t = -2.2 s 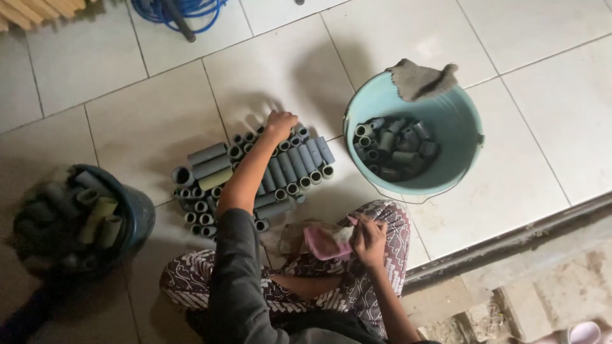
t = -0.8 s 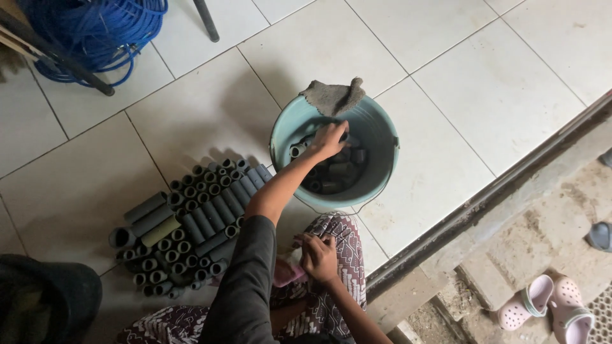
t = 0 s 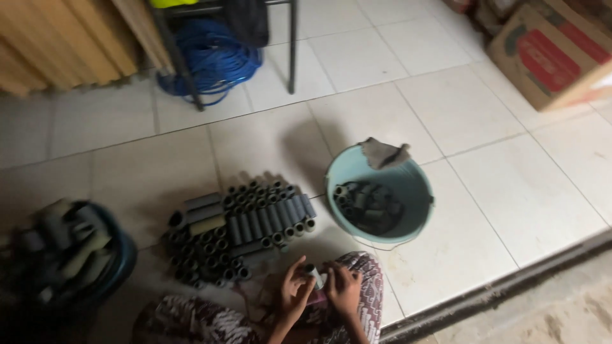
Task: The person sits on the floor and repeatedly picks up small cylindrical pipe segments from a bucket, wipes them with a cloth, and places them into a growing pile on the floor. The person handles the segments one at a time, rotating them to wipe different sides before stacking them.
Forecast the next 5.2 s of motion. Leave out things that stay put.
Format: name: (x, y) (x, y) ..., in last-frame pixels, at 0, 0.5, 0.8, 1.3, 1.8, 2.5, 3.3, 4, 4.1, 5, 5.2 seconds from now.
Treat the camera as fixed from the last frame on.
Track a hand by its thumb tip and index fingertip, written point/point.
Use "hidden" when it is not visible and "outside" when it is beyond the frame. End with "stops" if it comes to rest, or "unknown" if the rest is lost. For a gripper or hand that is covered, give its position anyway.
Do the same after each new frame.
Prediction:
pink and cream cloth: (317, 295) (286, 313) (260, 328) outside outside outside outside outside outside outside outside
short gray pipe segment: (314, 276) (274, 287) (250, 298) (240, 321) (250, 332) (257, 341) (260, 322) (258, 323) (262, 324) (258, 318) (254, 319)
left hand: (314, 279)/(304, 258) (273, 287)/(272, 278) (257, 300)/(253, 292) (248, 325)/(240, 324) outside/(237, 331) outside/(259, 322) (273, 332)/(257, 315) (267, 320)/(262, 315) (268, 319)/(263, 315) (269, 320)/(262, 302) (263, 323)/(258, 304)
right hand: (330, 270)/(325, 265) (286, 282)/(287, 268) (261, 294)/(259, 296) (251, 342)/outside (262, 343)/outside outside (267, 337)/(265, 338) (262, 325)/(265, 330) (263, 318)/(266, 323) (272, 307)/(274, 306) (259, 319)/(267, 325)

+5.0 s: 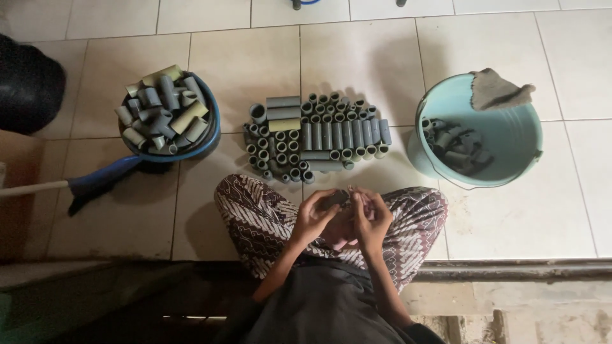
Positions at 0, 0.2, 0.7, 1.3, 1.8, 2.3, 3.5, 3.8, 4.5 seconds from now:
pink and cream cloth: (340, 229) (341, 232) (334, 234) (327, 250) (324, 253) (331, 239) (334, 235) (349, 234) (353, 234)
short gray pipe segment: (335, 200) (332, 199) (331, 197) (326, 198) (327, 205) (324, 199) (326, 196) (323, 186) (330, 188)
left hand: (341, 206)/(337, 191) (336, 207)/(336, 190) (339, 204)/(328, 178) (335, 210)/(325, 184) (332, 218)/(329, 181) (332, 209)/(330, 195) (333, 206)/(325, 194) (330, 193)/(318, 182) (334, 194)/(332, 179)
right hand: (354, 192)/(355, 192) (341, 197)/(345, 205) (339, 207)/(335, 214) (330, 209)/(323, 208) (338, 221)/(328, 226) (348, 213)/(347, 209) (351, 209)/(350, 222) (383, 207)/(382, 207) (380, 211)/(381, 211)

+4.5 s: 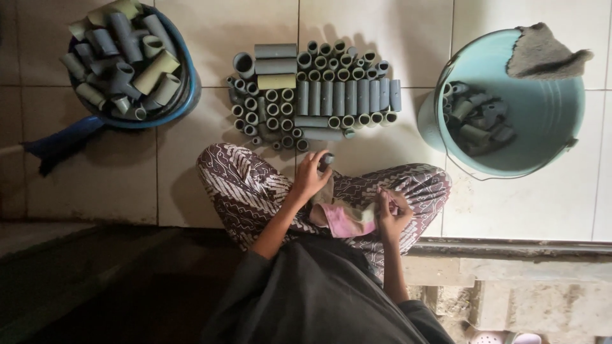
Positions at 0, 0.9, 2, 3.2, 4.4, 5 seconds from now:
pink and cream cloth: (346, 215) (346, 214) (373, 209) (393, 198) (382, 205) (452, 229)
short gray pipe segment: (325, 161) (306, 145) hidden hidden hidden hidden
gray stepped pipe reducer: hidden hidden hidden hidden (554, 159) (387, 212)
left hand: (329, 168)/(327, 151) (316, 152)/(315, 140) (359, 153)/(358, 143) (498, 119)/(492, 102) (545, 183)/(568, 116) (404, 252)/(399, 184)
right hand: (377, 193)/(378, 192) (381, 193)/(382, 192) (421, 181)/(419, 187) (427, 166)/(429, 164) (425, 173)/(425, 185) (406, 224)/(424, 220)

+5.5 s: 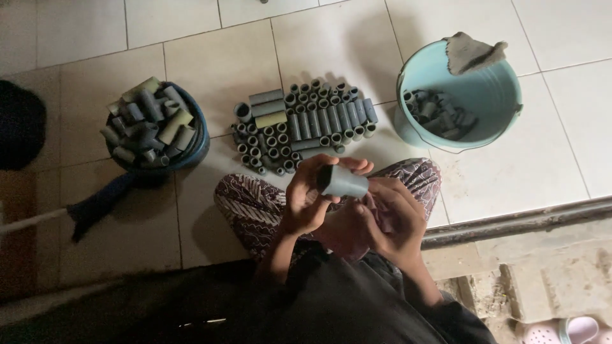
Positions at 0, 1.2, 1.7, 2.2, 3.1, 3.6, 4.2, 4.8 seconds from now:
pink and cream cloth: (354, 229) (365, 236) (351, 240) (353, 219) (335, 224) (328, 230) (314, 235) (324, 215)
gray stepped pipe reducer: (342, 182) (337, 205) (329, 205) (336, 189) (327, 186) (329, 181) (319, 178) (312, 181)
left hand: (358, 203)/(345, 158) (353, 223)/(346, 174) (349, 214)/(351, 177) (353, 204)/(350, 154) (331, 193)/(324, 173) (333, 187)/(325, 164) (332, 181)/(326, 162) (321, 190)/(319, 163)
right hand: (356, 205)/(364, 185) (366, 225)/(381, 207) (352, 213)/(351, 206) (347, 201)/(351, 187) (339, 198)/(332, 203) (336, 192)/(332, 199) (322, 195)/(316, 196) (327, 178)/(326, 178)

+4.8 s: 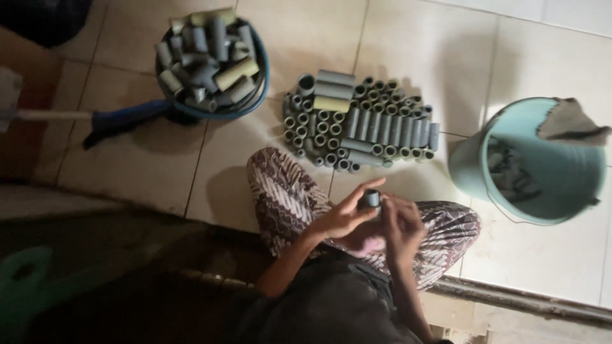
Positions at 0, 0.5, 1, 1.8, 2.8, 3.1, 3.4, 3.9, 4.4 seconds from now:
pink and cream cloth: (367, 239) (375, 234) (389, 234) (401, 237) (389, 240) (390, 244) (386, 244) (379, 246) (376, 241)
gray stepped pipe reducer: (370, 200) (380, 195) (397, 192) (415, 201) (392, 205) (387, 214) (383, 217) (371, 222) (350, 222)
left hand: (376, 214)/(385, 184) (383, 199)/(393, 176) (394, 197)/(404, 175) (405, 197)/(409, 173) (391, 211)/(390, 194) (391, 222)/(394, 207) (383, 225)/(386, 201) (373, 228)/(374, 206) (357, 230)/(360, 214)
right hand: (387, 204)/(385, 201) (388, 205)/(391, 199) (403, 207)/(403, 201) (429, 209)/(422, 193) (411, 213)/(399, 218) (414, 218)/(407, 220) (403, 225)/(396, 240) (381, 236)/(382, 237) (351, 244)/(345, 242)

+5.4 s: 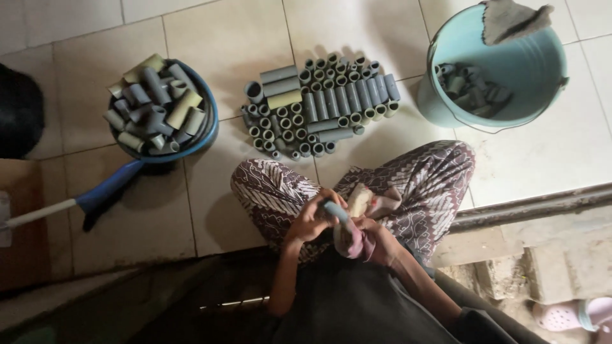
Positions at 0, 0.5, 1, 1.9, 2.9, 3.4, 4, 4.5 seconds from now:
pink and cream cloth: (361, 220) (377, 202) (382, 202) (382, 201) (384, 201) (407, 190) (418, 183) (419, 181)
gray stepped pipe reducer: (334, 210) (344, 155) (355, 155) (356, 141) (346, 145) (348, 140) hidden hidden
left hand: (344, 219)/(342, 204) (352, 164)/(344, 146) (358, 162)/(354, 146) (354, 151)/(361, 139) (352, 152)/(350, 140) (350, 153)/(349, 135) (482, 89)/(495, 76) (496, 115)/(506, 84)
right hand: (352, 224)/(344, 226) (418, 175)/(412, 173) (412, 177)/(408, 174) (412, 176)/(407, 174) (412, 177)/(408, 173) (442, 154)/(437, 150) (443, 145)/(440, 145) (435, 149)/(437, 147)

